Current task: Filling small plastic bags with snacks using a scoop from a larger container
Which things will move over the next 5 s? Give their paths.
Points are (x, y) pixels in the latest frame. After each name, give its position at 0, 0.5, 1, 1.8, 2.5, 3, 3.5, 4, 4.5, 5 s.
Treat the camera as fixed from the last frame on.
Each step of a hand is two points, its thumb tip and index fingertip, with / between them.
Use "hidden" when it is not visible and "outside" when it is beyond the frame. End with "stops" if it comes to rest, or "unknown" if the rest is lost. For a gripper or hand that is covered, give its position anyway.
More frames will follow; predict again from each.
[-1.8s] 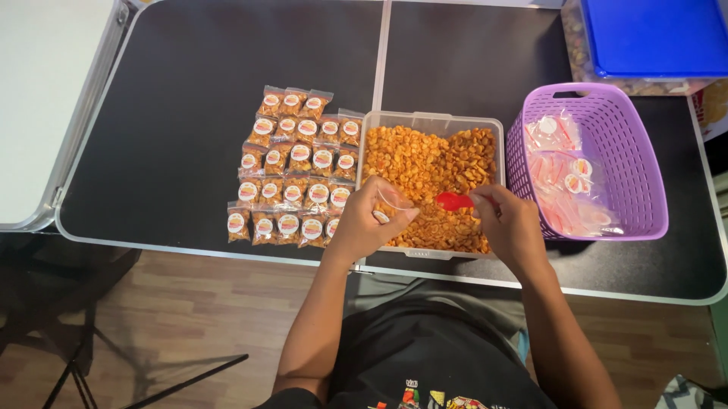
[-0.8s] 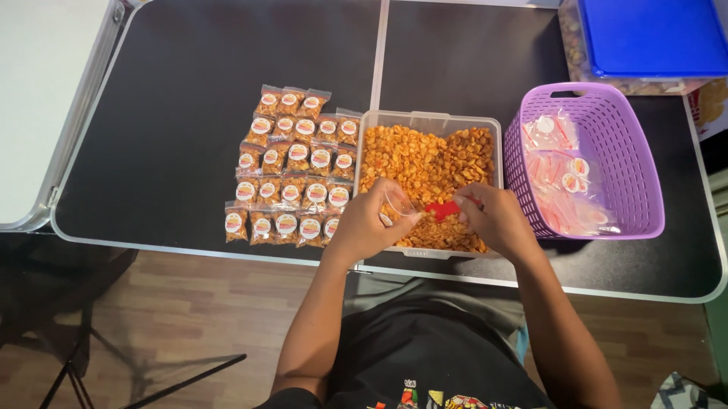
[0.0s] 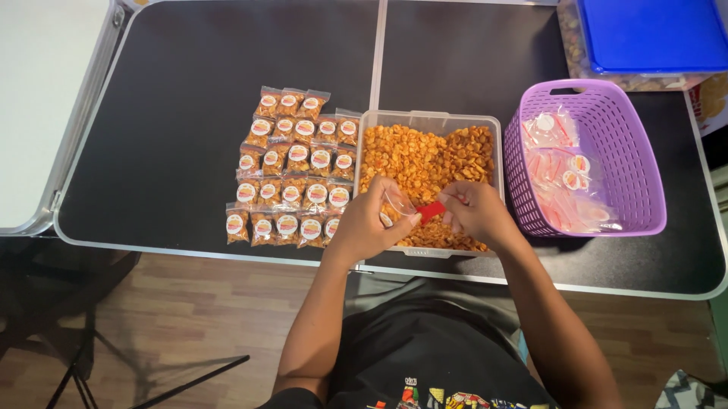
red plastic scoop: (433, 209) (446, 204) (451, 192) (421, 206) (421, 205) (417, 210) (422, 215) (462, 204) (447, 207) (449, 208)
left hand: (419, 224)/(398, 200) (418, 224)/(398, 203) (416, 225)/(403, 205) (417, 226)/(407, 207) (420, 229)/(408, 204) (420, 234)/(410, 209) (423, 235)/(410, 215) (422, 231)/(409, 213) (421, 227)/(403, 205) (417, 208)/(408, 198)
right hand: (446, 200)/(441, 198) (460, 191)/(456, 192) (480, 182)/(472, 181) (436, 213)/(428, 210) (444, 219)/(432, 217) (438, 226)/(426, 221) (446, 231)/(433, 227) (491, 212)/(483, 211) (462, 209)/(459, 205) (464, 208)/(460, 206)

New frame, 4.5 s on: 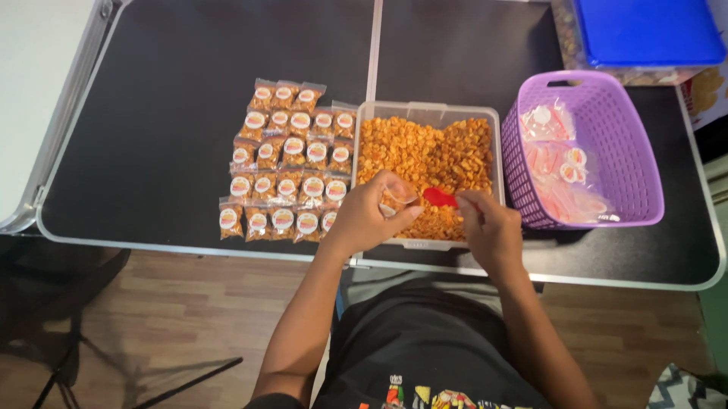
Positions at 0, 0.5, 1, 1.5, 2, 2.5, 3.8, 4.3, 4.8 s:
red plastic scoop: (446, 199) (448, 200) (446, 204) (424, 214) (425, 212) (459, 186) (418, 190) (413, 197) (409, 199)
left hand: (421, 217)/(402, 195) (417, 198)/(407, 189) (416, 204)/(399, 192) (409, 197)/(399, 187) (409, 197)/(400, 186) (412, 202)/(403, 193) (421, 214)/(407, 197) stops
right hand: (461, 201)/(458, 196) (463, 200)/(459, 198) (459, 204)/(452, 198) (433, 205)/(426, 207) (437, 200)/(430, 201) (488, 173)/(482, 175) (448, 204)/(431, 208) (439, 208)/(424, 207) (433, 209)/(420, 209)

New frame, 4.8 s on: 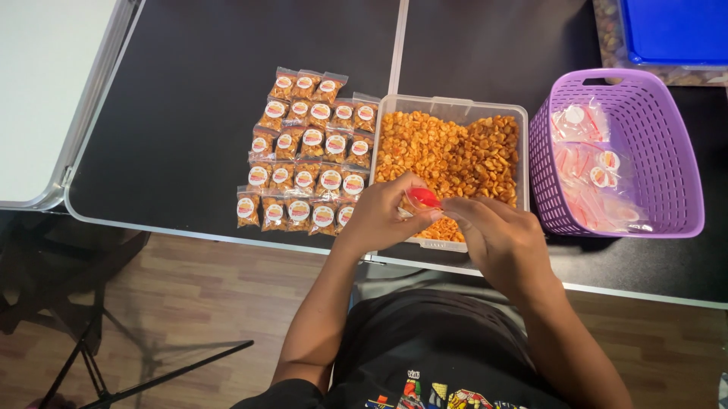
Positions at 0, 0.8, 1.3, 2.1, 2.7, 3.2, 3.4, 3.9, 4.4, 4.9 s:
red plastic scoop: (430, 199) (433, 197) (488, 203) (497, 224) (490, 225) (520, 236) stops
left hand: (440, 219)/(427, 200) (442, 216)/(428, 197) (423, 200)/(426, 192) (432, 196)/(440, 194) (433, 198)/(440, 199) (434, 200)/(441, 202) (435, 201)/(444, 200) (445, 231)/(445, 187) (439, 234)/(440, 206) (444, 233)/(443, 203)
right hand: (455, 211)/(441, 209) (455, 213)/(443, 210) (523, 205)/(513, 200) (519, 219)/(527, 216) (509, 209)/(522, 199) (433, 211)/(439, 197) (436, 210)/(443, 200) (437, 211)/(443, 206) (434, 215)/(437, 201) (443, 210)/(446, 207)

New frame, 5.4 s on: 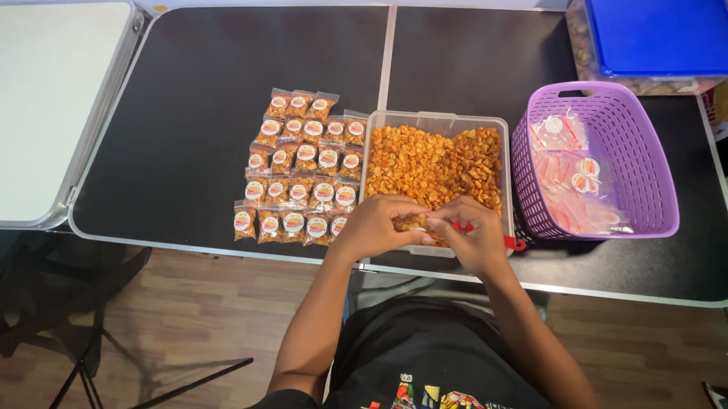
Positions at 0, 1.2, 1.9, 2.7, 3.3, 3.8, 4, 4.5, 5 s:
small clear snack bag with round label: (411, 223) (413, 216) (419, 212) (421, 208) (355, 143) (344, 91) (346, 97) (344, 103) (342, 104)
left hand: (429, 240)/(430, 212) (433, 232)/(429, 202) (432, 234)/(431, 192) (422, 225)/(422, 190) (377, 157)/(354, 136) (349, 102)/(339, 97) (348, 105)/(340, 102) (341, 103)/(329, 98) (332, 106)/(331, 103)
right hand: (427, 220)/(429, 217) (435, 214)/(439, 216) (442, 210)/(439, 206) (440, 213)/(446, 194) (440, 211)/(448, 194) (439, 215)/(445, 200) stops

